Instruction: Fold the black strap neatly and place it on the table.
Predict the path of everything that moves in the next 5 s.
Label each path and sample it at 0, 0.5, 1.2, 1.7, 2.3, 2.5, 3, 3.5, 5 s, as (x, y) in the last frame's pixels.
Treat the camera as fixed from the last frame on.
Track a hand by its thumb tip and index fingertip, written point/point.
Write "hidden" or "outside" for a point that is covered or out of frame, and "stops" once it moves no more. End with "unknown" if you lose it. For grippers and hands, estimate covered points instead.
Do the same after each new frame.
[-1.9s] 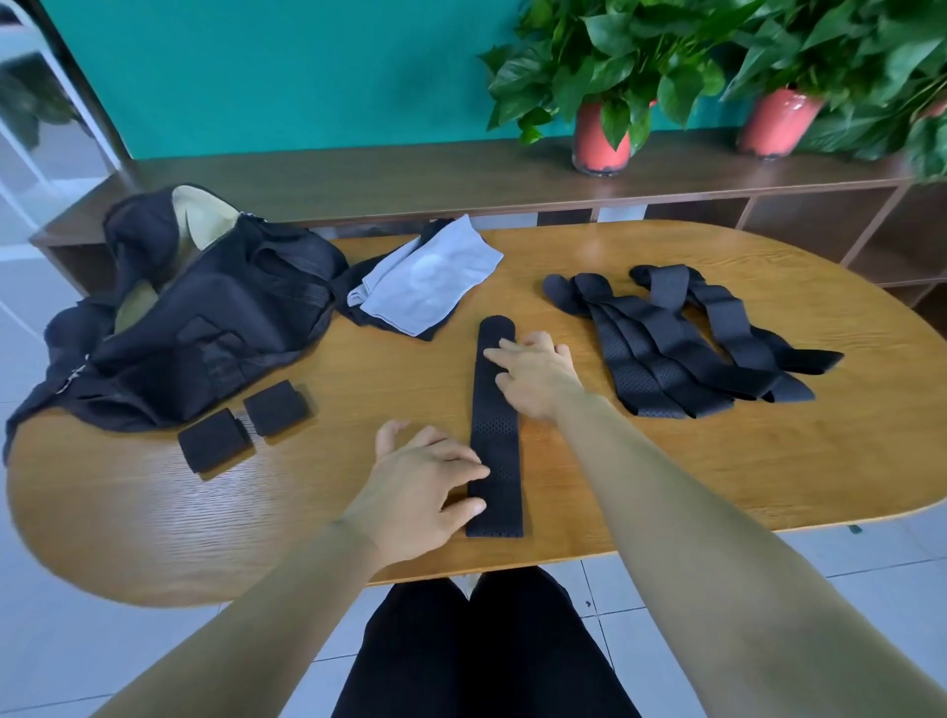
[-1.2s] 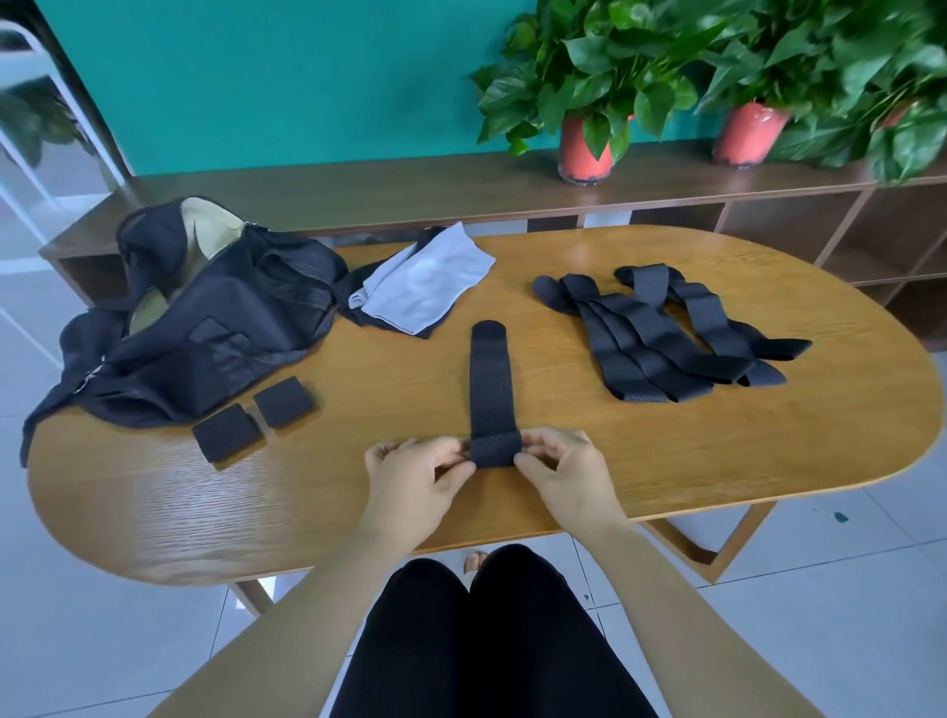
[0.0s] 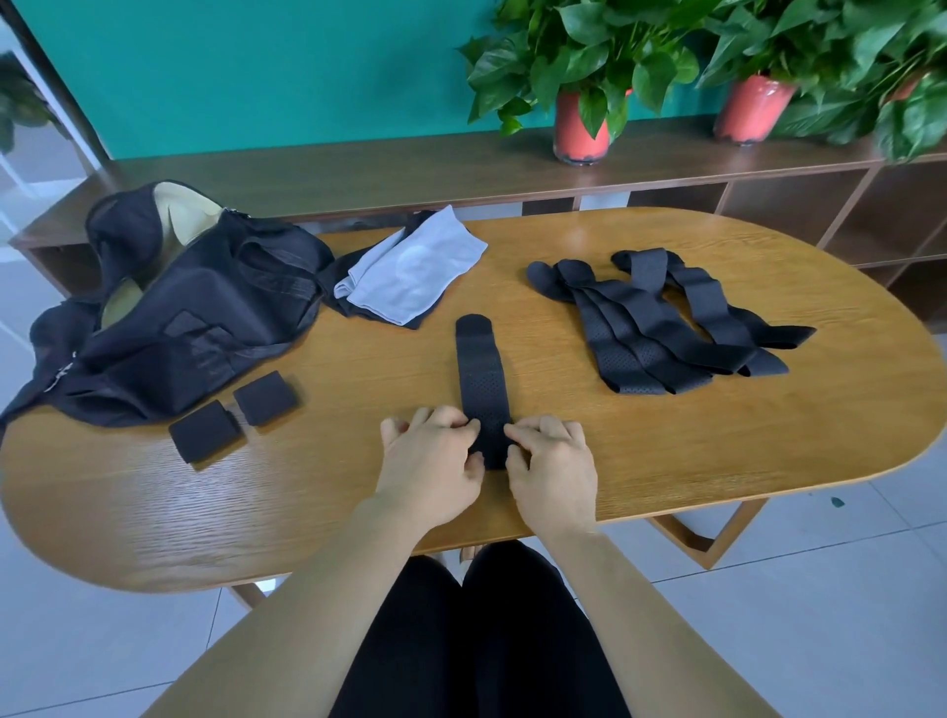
black strap: (482, 392) (479, 403) (468, 393) (463, 391) (468, 419) (467, 407) (465, 408) (458, 406) (446, 431)
left hand: (483, 444)/(481, 408) (483, 463)/(478, 453) (463, 428)/(446, 456) (473, 431)/(465, 403) (470, 476)/(463, 440) (449, 445)/(449, 446) (446, 430)/(437, 452) (447, 438)/(454, 397) (428, 435)/(425, 418)
right hand: (515, 450)/(506, 428) (511, 461)/(503, 442) (501, 422)/(505, 407) (499, 420)/(499, 413) (499, 467)/(483, 442) (491, 439)/(486, 438) (489, 430)/(489, 411) (483, 430)/(484, 406) (469, 425)/(468, 425)

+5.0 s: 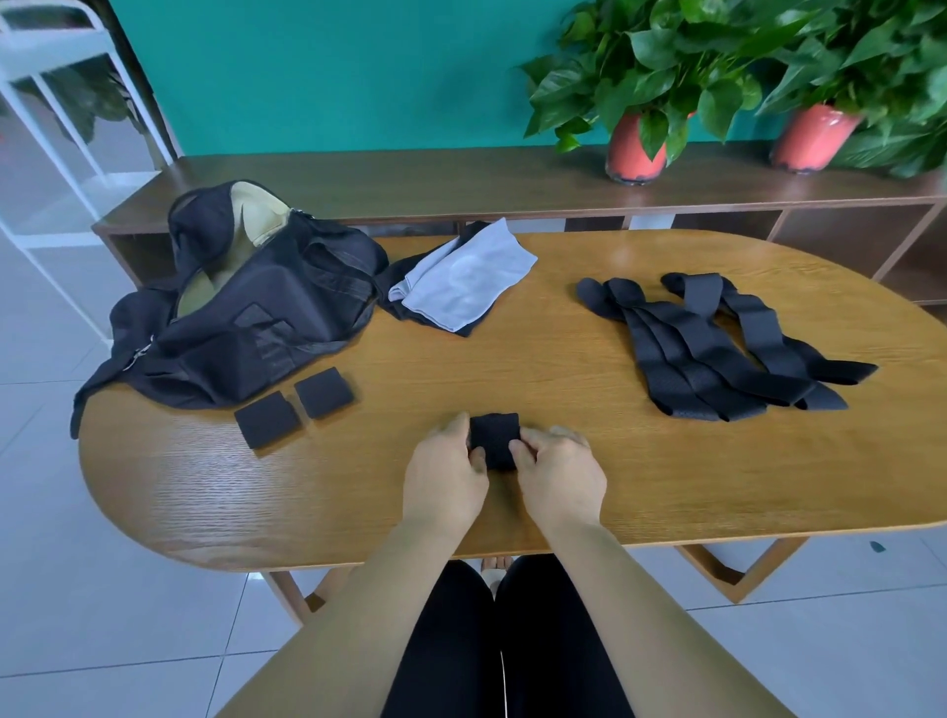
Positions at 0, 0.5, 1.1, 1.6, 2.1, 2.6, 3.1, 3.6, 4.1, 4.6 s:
black strap: (494, 440) (500, 439) (406, 382) (358, 375) stops
black strap: (712, 345) (712, 345) (712, 345) (712, 345) (712, 345) (712, 345) (712, 346) (641, 341) (535, 376) (538, 401)
left hand: (480, 442)/(476, 425) (480, 439)/(490, 410) (380, 415)/(397, 377) (336, 410)/(346, 369) (470, 408)/(482, 367) (652, 399)/(663, 368) (676, 389)/(688, 361) (579, 395)/(588, 362) (499, 424)/(505, 391) (567, 462)/(551, 432)
right hand: (520, 435)/(517, 435) (523, 435)/(518, 414) (428, 403)/(420, 375) (389, 395)/(371, 359) (571, 386)/(562, 347) (753, 389)/(756, 365) (753, 384)/(783, 359) (677, 355)/(706, 333) (540, 409)/(583, 422) (592, 411)/(570, 407)

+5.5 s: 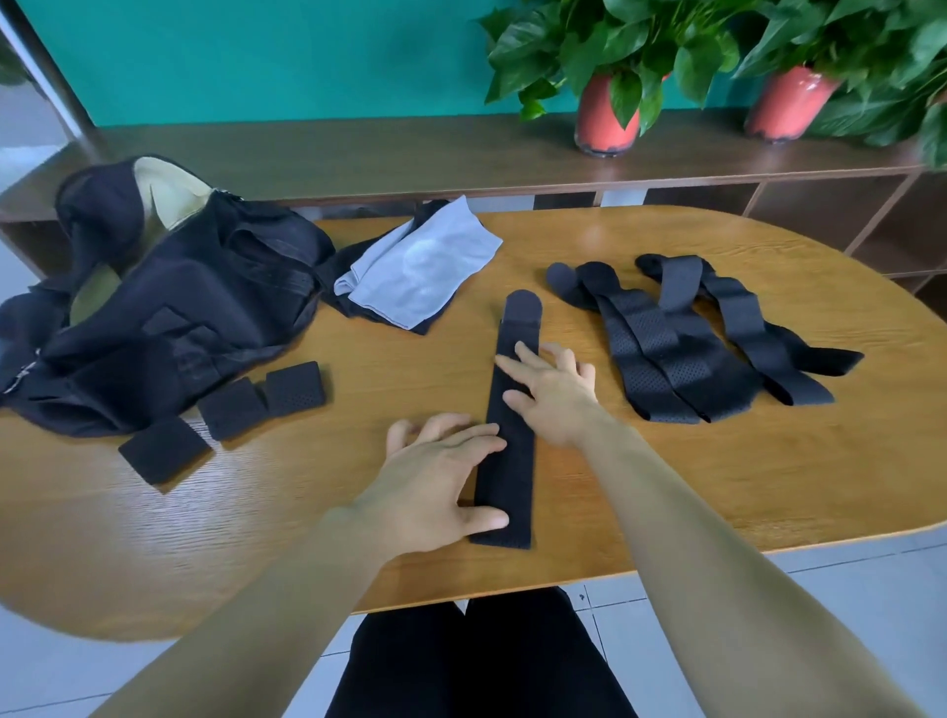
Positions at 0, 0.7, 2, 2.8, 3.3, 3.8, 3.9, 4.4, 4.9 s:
black strap: (511, 420) (507, 421) (505, 394) (502, 395) (505, 416) (495, 401) (489, 402) (482, 402) (480, 402)
left hand: (511, 506)/(510, 426) (520, 498)/(510, 426) (492, 441)/(483, 453) (511, 467)/(499, 425) (509, 506)/(506, 466) (477, 443)/(472, 490) (478, 444)/(471, 490) (484, 444)/(472, 399) (507, 477)/(485, 429)
right hand: (509, 386)/(497, 352) (515, 354)/(503, 318) (533, 447)/(532, 453) (531, 451)/(530, 430) (537, 494)/(519, 459) (527, 449)/(529, 448) (527, 445)/(533, 427) (524, 441)/(530, 413) (524, 446)/(521, 439)

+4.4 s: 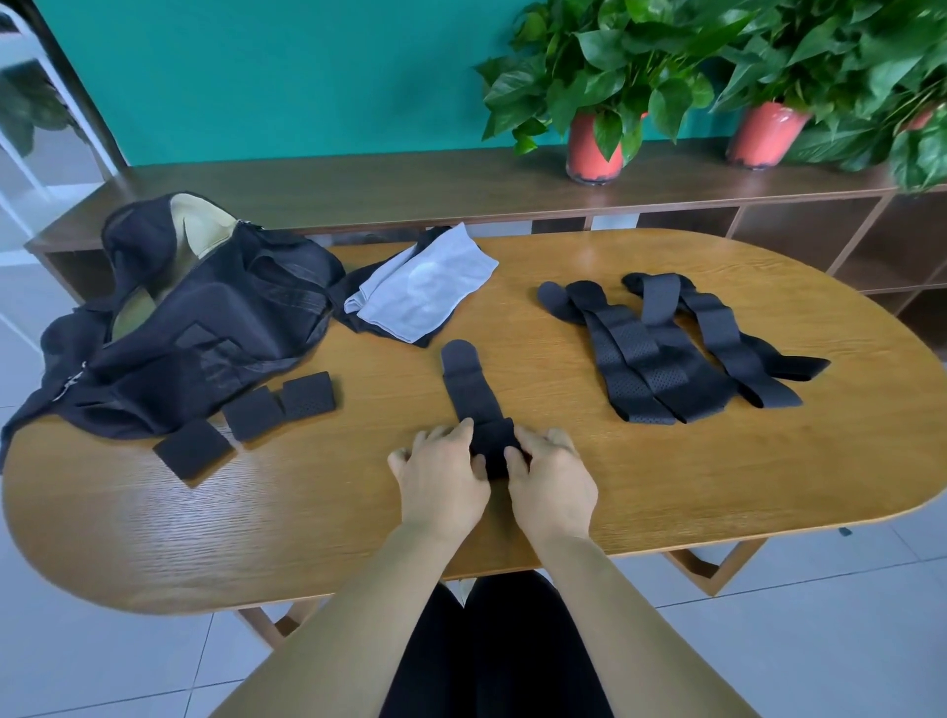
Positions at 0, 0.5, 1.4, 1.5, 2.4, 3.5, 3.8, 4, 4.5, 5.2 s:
black strap: (478, 407) (476, 408) (487, 422) (485, 419) (478, 420) (471, 466) (470, 453) (469, 451) (461, 443) (460, 449)
left hand: (478, 443)/(468, 404) (498, 472)/(479, 431) (465, 457)/(451, 479) (464, 446)/(442, 477) (462, 440)/(455, 399) (472, 512)/(469, 454) (444, 469)/(432, 494) (444, 455)/(428, 486) (447, 453)/(429, 478) (442, 451)/(432, 410)
right hand: (514, 441)/(520, 416) (514, 445)/(512, 440) (502, 475)/(497, 450) (505, 457)/(503, 456) (499, 436)/(507, 411) (498, 524)/(479, 467) (489, 463)/(484, 448) (489, 453)/(490, 455) (481, 445)/(486, 459) (472, 447)/(479, 456)

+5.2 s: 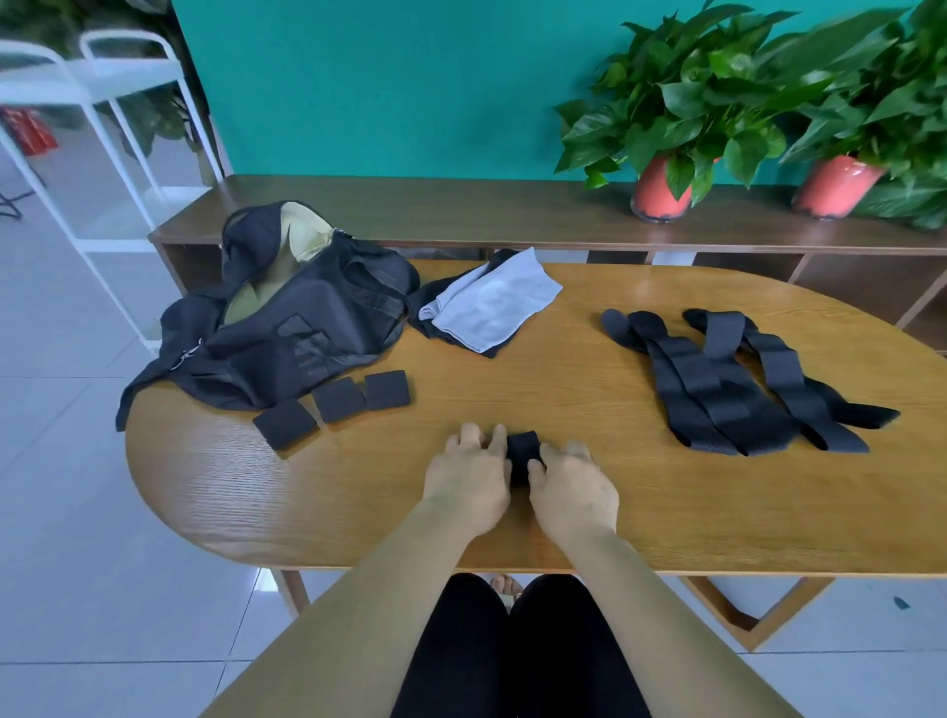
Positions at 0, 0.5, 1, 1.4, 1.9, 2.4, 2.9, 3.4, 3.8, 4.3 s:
black strap: (522, 454) (388, 458) (332, 448) (313, 454) stops
black strap: (700, 379) (700, 379) (700, 379) (700, 379) (700, 379) (700, 379) (698, 382) (688, 379) (622, 395) (555, 441)
left hand: (509, 453)/(500, 415) (370, 493)/(372, 465) (310, 478)/(316, 453) (418, 467)/(429, 442) (630, 426)/(635, 414) (703, 422)/(704, 402) (699, 431)/(700, 402) (661, 395)/(673, 389) (617, 424)/(603, 397) (538, 440)/(530, 429)
right hand: (538, 453)/(541, 463) (406, 446)/(404, 437) (356, 434)/(347, 430) (509, 414)/(495, 407) (735, 410)/(720, 392) (716, 408)/(750, 398) (740, 399)/(740, 387) (734, 393)/(732, 394) (680, 436)/(672, 429) (634, 422)/(621, 418)

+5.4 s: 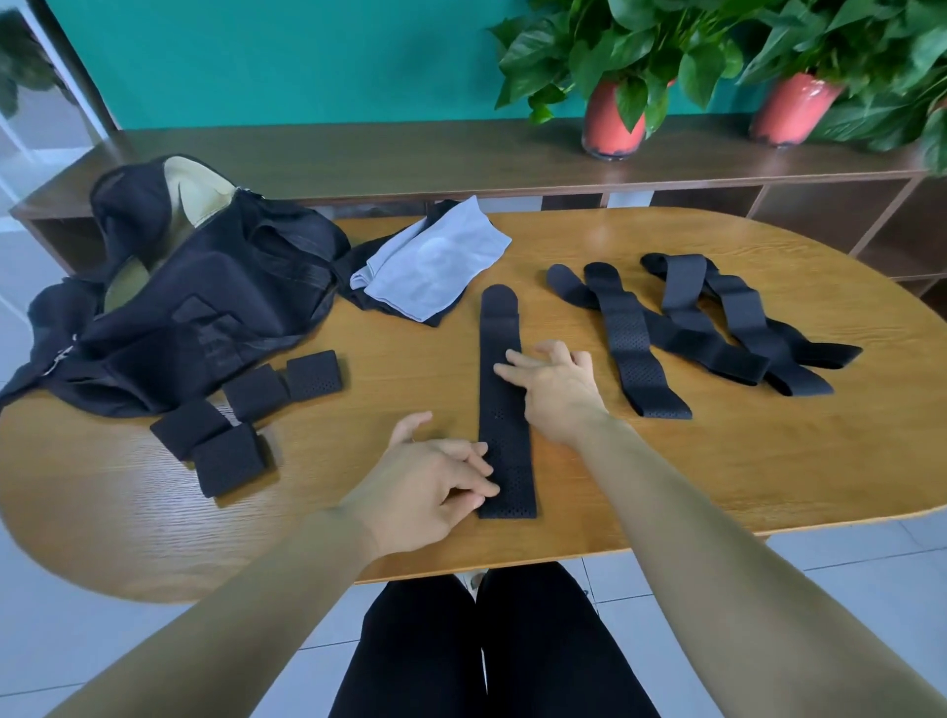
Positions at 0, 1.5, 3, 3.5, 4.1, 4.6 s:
black strap: (505, 403) (502, 396) (494, 429) (484, 399) (478, 396) (479, 416)
left hand: (480, 493)/(501, 488) (486, 439)/(460, 472) (487, 509)/(496, 462) (472, 438)/(452, 475) (466, 447)/(483, 424) (483, 479)/(490, 448)
right hand: (533, 388)/(495, 355) (529, 444)/(525, 434) (516, 504)/(510, 464) (522, 432)/(517, 452) (513, 426)/(516, 424) (516, 500)/(495, 451)

